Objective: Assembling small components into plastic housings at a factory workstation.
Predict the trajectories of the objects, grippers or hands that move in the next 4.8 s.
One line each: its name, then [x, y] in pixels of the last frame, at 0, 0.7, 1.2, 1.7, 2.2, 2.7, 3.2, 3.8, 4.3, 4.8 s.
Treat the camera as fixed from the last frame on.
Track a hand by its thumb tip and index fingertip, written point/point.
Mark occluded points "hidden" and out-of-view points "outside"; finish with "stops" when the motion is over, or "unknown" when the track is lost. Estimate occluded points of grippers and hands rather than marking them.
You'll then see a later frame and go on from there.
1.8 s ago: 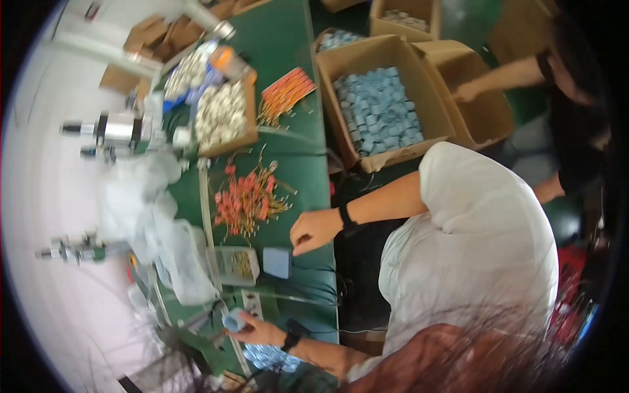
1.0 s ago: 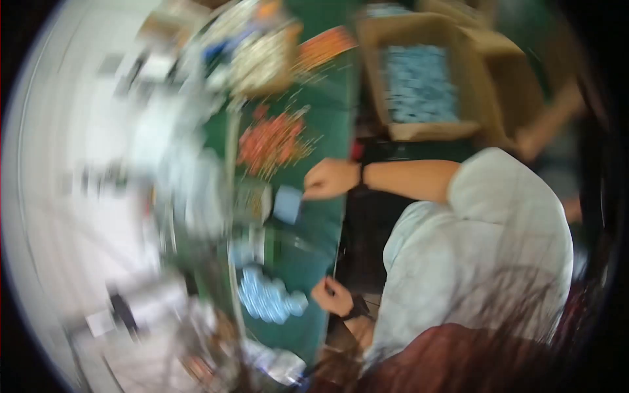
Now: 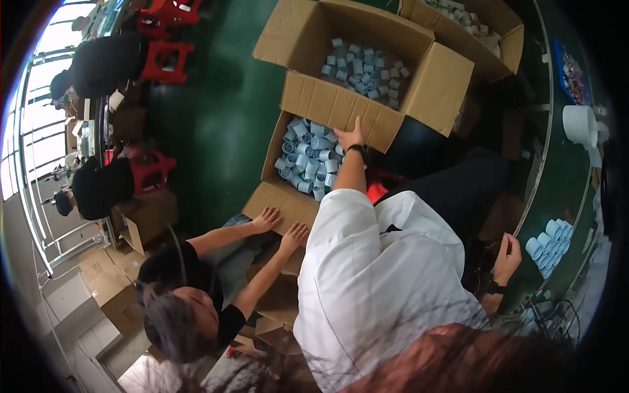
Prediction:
light blue plastic housing: [534, 248] [534, 248] [534, 248] [534, 248] [534, 248] [534, 248] [534, 248] [549, 235] stops
open cardboard box of blue housings: [362, 71] [379, 65] [377, 66] [387, 67] [398, 64] [419, 75] [517, 172] stops
left hand: [359, 115]/[336, 123] [418, 121]/[420, 103] [402, 112]/[402, 113] [434, 117]/[422, 105] [430, 117]/[423, 102] [426, 100]/[422, 84] [545, 208]/[552, 204] [540, 234]/[553, 233] unknown
right hand: [507, 237]/[507, 236] [513, 248]/[511, 247] [520, 235]/[518, 235] [524, 237]/[522, 238] [521, 252]/[522, 252] [483, 321]/[482, 321] [471, 339]/[470, 341] [503, 328]/[507, 325] [506, 316]/[509, 313] [516, 320]/[514, 321]

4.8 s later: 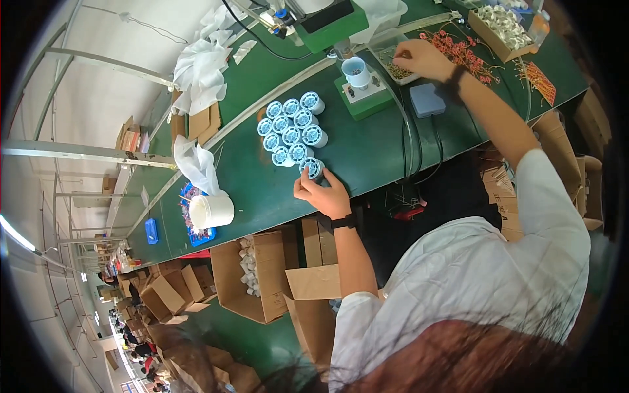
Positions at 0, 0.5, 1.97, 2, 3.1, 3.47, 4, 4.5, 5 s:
light blue plastic housing: [356, 72] [356, 72] [356, 72] [356, 72] [356, 72] [349, 65] [300, 182] [327, 311] hidden
left hand: [324, 172]/[306, 169] [325, 172]/[308, 170] [326, 171]/[313, 168] [326, 171]/[313, 168] [353, 121]/[323, 113] [359, 79]/[332, 66] [309, 183]/[281, 186] [324, 304]/[329, 307] [303, 275]/[295, 285]
right hand: [397, 62]/[400, 58] [399, 75]/[403, 68] [357, 67]/[361, 60] [357, 68]/[360, 60] [408, 101]/[403, 95] [411, 95]/[406, 86] [471, 65]/[470, 61] [473, 42]/[473, 34] [496, 51]/[490, 42]

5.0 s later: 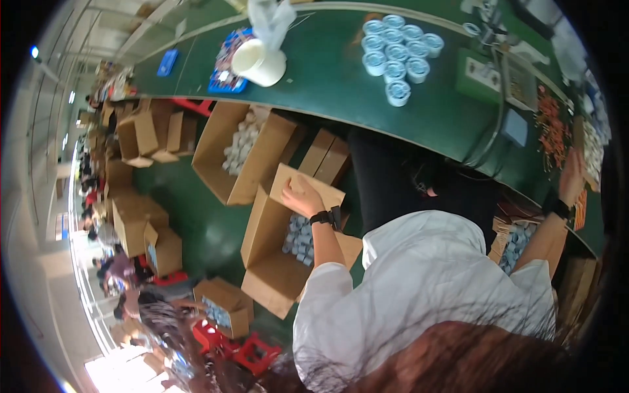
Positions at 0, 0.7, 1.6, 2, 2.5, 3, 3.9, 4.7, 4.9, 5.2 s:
light blue plastic housing: [398, 93] [395, 108] [460, 150] [450, 146] [454, 147] [463, 155] [469, 168] [471, 45] [481, 48] [484, 50]
orange wire with red terminal: hidden [537, 145] [481, 144] [490, 148] [486, 159] [481, 160] hidden hidden hidden hidden
left hand: [301, 176]/[287, 180] [388, 113]/[376, 94] [470, 175]/[462, 125] [456, 162]/[448, 129] [461, 160]/[450, 131] [464, 163]/[460, 138] [466, 178]/[468, 157] [462, 34]/[461, 46] [468, 34]/[467, 49] [469, 37]/[469, 51]
right hand: [575, 159]/[576, 149] [543, 160]/[544, 149] [490, 159]/[492, 146] [504, 160]/[504, 148] [490, 170]/[493, 166] [485, 174]/[490, 167] [468, 176]/[470, 171] [516, 168]/[513, 167] stops

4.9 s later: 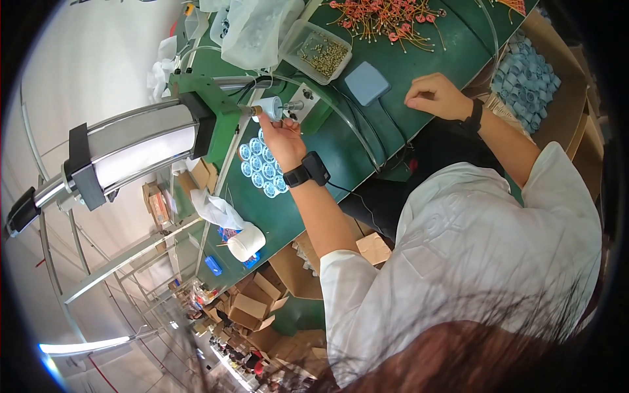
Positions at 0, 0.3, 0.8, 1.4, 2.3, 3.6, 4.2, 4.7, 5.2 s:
light blue plastic housing: [268, 109] [270, 107] [277, 109] [281, 107] [281, 107] [281, 107] [281, 107] [274, 106] [271, 135]
left hand: [256, 114]/[273, 112] [259, 115]/[276, 111] [296, 104]/[268, 108] [323, 168]/[319, 169] [327, 166]/[327, 169] unknown
right hand: [409, 103]/[411, 102] [411, 107]/[412, 106] [396, 101]/[398, 101] [358, 90]/[355, 88] [337, 52]/[338, 41] [289, 87]/[294, 75] [351, 80]/[346, 84] [344, 83]/[337, 85] outside

